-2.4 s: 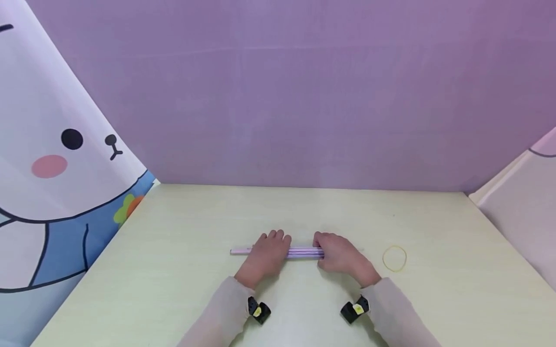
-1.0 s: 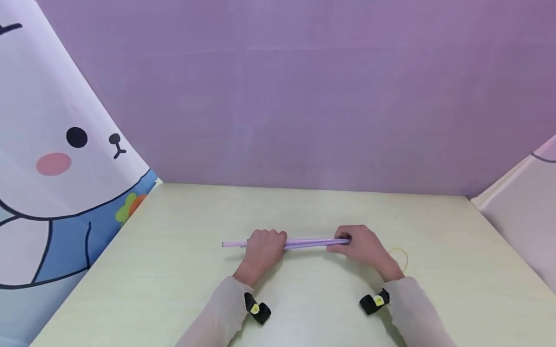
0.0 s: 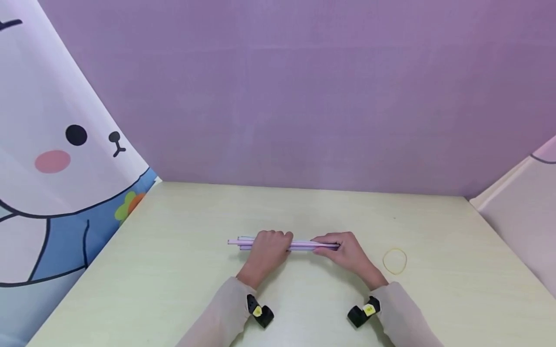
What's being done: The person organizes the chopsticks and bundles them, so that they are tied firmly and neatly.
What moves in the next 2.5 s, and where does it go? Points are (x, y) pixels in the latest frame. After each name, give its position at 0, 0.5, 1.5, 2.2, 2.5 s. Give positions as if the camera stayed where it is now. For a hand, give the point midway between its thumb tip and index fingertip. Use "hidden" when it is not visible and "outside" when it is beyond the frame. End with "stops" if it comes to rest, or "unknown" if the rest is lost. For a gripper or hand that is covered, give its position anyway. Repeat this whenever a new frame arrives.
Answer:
bunch of pastel chopsticks: (290, 245) (290, 245) (298, 237) (302, 234) (304, 233)
left hand: (284, 245) (282, 245) (261, 234) (265, 236) (272, 237)
right hand: (311, 248) (311, 248) (328, 239) (332, 234) (334, 232)

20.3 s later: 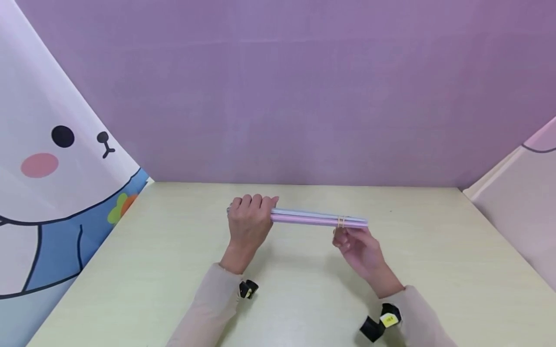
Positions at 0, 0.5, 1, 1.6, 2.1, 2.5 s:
bunch of pastel chopsticks: (297, 217) (302, 222) (310, 228) (311, 229) (293, 212) (291, 210)
yellow rubber band: (341, 225) (349, 233) (354, 233) (355, 228) (339, 212) (336, 212)
left hand: (267, 202) (274, 205) (279, 216) (278, 220) (262, 210) (260, 200)
right hand: (343, 229) (353, 229) (355, 227) (355, 220) (339, 219) (335, 224)

